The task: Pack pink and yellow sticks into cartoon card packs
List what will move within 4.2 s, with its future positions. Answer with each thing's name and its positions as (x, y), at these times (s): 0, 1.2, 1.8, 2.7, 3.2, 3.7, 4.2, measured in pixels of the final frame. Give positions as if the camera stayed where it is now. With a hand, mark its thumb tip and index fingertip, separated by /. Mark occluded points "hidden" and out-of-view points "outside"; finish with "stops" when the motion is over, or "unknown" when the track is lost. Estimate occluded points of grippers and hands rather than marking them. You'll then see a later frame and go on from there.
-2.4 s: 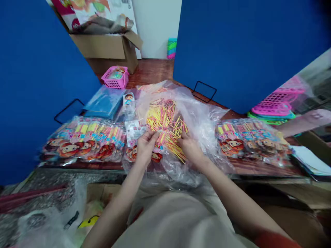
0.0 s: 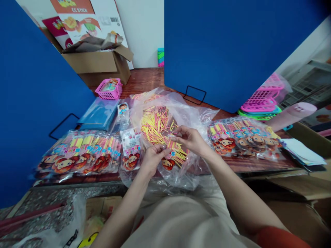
cartoon card pack: (170, 156) (165, 154) (164, 153) (233, 137) stops
left hand: (173, 150)/(170, 150) (170, 148)/(167, 149) (169, 148)/(165, 150) (136, 146)/(131, 145) (136, 146)/(131, 145) (135, 145)/(129, 143) (136, 145)/(125, 142)
right hand: (170, 140)/(172, 136) (169, 138)/(172, 141) (168, 138)/(168, 139) (198, 132)/(195, 131) (170, 147)/(171, 148) (191, 136)/(193, 137) (238, 172)/(237, 163)

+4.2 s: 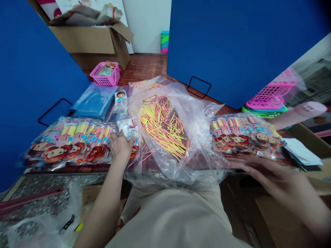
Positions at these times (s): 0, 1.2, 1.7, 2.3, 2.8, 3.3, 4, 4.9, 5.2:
cartoon card pack: (128, 132) (130, 139) (146, 150) (154, 159) (155, 163) (156, 161) (158, 161) (161, 161) (161, 160)
bunch of yellow and pink sticks: hidden hidden (177, 129) (176, 129) (179, 117) (180, 118) (178, 121) (181, 122) (182, 122)
left hand: (134, 137)/(122, 133) (131, 129)/(131, 133) (151, 137)/(149, 144) (161, 139)/(157, 141) (164, 142)/(159, 146) (164, 142)/(161, 146) (166, 143)/(164, 145) (168, 142)/(165, 143) (168, 142)/(166, 143)
right hand: (242, 170)/(240, 161) (172, 130)/(172, 132) (172, 130)/(172, 131) (174, 127)/(174, 126) (179, 111)/(177, 114) (179, 112)/(177, 116) (177, 116)/(173, 121) (179, 120)/(176, 121) (179, 123)/(176, 122)

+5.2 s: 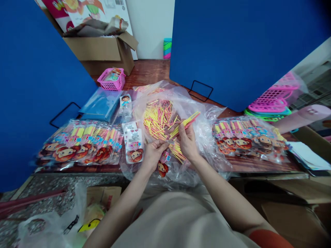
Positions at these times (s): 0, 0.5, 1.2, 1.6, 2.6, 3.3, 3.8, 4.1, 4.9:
cartoon card pack: (164, 161) (164, 162) (165, 157) (164, 156) (161, 157) (167, 155) (167, 155) (167, 155) (170, 146)
bunch of yellow and pink sticks: (185, 124) (185, 125) (172, 130) (167, 138) (165, 146) (168, 142) (168, 143) (168, 142) (171, 135)
left hand: (171, 143)/(169, 145) (171, 143)/(168, 146) (169, 141)/(166, 140) (167, 140)/(165, 138) (164, 138)/(164, 138) (174, 149)/(171, 148) (175, 150)/(170, 149) (174, 149)/(170, 148) (174, 152)/(167, 144)
right hand: (181, 125)/(179, 124) (185, 121)/(181, 123) (174, 126)/(168, 127) (170, 128)/(168, 130) (165, 138)/(169, 141) (170, 136)/(171, 133) (170, 139)/(170, 136) (168, 137)/(173, 141) (170, 146)/(171, 137)

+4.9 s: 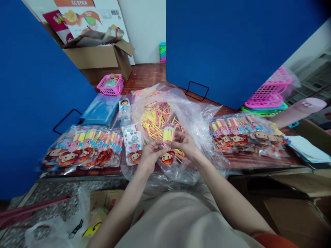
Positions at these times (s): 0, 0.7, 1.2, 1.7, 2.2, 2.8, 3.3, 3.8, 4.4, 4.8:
cartoon card pack: (168, 146) (165, 151) (163, 152) (165, 153) (165, 155) (165, 154) (165, 154) (166, 154) (163, 157) (165, 151)
bunch of yellow and pink sticks: (168, 135) (165, 139) (164, 140) (166, 141) (166, 141) (167, 141) (168, 141) (169, 142) (169, 145) (170, 144)
left hand: (171, 151)/(164, 144) (168, 144)/(166, 141) (169, 145)/(167, 141) (170, 147)/(169, 143) (170, 147)/(170, 144) (170, 146)/(168, 146) (170, 147)/(168, 147) (171, 147)/(169, 148) (169, 155)/(167, 143) (167, 157)/(171, 144)
right hand: (167, 146)/(168, 137) (167, 144)/(170, 135) (167, 144)/(170, 131) (168, 144)/(171, 130) (167, 143)/(171, 129) (167, 142)/(171, 129) (168, 143)/(171, 130) (168, 143)/(171, 129) (172, 137)/(172, 136) (173, 137)/(172, 135)

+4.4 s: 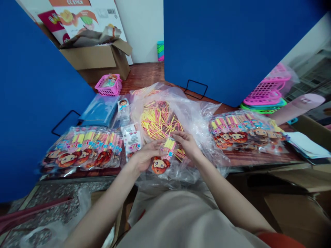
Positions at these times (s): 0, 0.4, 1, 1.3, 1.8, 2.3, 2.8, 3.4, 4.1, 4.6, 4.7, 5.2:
cartoon card pack: (163, 156) (165, 150) (157, 155) (156, 157) (155, 157) (175, 140) (262, 122) (245, 130) stops
cartoon card pack: (132, 141) (132, 141) (132, 141) (132, 141) (132, 141) (132, 141) (132, 141) (132, 141) (132, 141) (133, 142) (135, 141) (139, 143)
bunch of yellow and pink sticks: (169, 144) (171, 143) (164, 146) (163, 148) (158, 148) (174, 131) (206, 125) (242, 119) stops
left hand: (170, 154)/(167, 142) (168, 156)/(171, 143) (164, 159)/(163, 155) (163, 158)/(164, 154) (160, 156)/(158, 155) (165, 138)/(164, 132) (131, 137)/(128, 135) (135, 144)/(127, 145) (125, 140)/(124, 142) (134, 133)/(132, 134) (137, 132)/(134, 136) (143, 136)/(142, 140)
right hand: (172, 136)/(172, 135) (173, 136)/(172, 134) (172, 136)/(169, 136) (171, 141)/(171, 142) (186, 117)/(183, 122) (180, 133)/(176, 135) (252, 112)/(255, 111) (170, 146)/(171, 141) (173, 139)/(175, 140) (170, 136)/(175, 140) (170, 135)/(175, 140) (170, 138)/(173, 135)

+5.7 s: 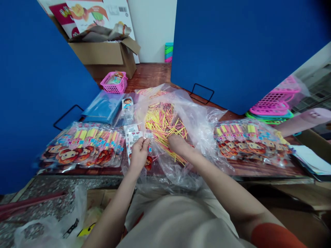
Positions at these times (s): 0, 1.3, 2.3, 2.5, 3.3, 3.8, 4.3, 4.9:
cartoon card pack: (147, 152) (152, 157) (162, 162) (162, 160) (164, 161) (155, 155) (151, 154) (149, 156)
bunch of yellow sticks: hidden hidden (175, 127) (171, 134) (168, 149) (157, 145) (153, 145) (151, 146)
left hand: (149, 140)/(148, 146) (153, 142)/(151, 147) (165, 146)/(165, 148) (164, 146)/(164, 146) (166, 148)/(166, 147) (156, 143)/(154, 142) (152, 143)/(149, 143) (150, 145)/(148, 145)

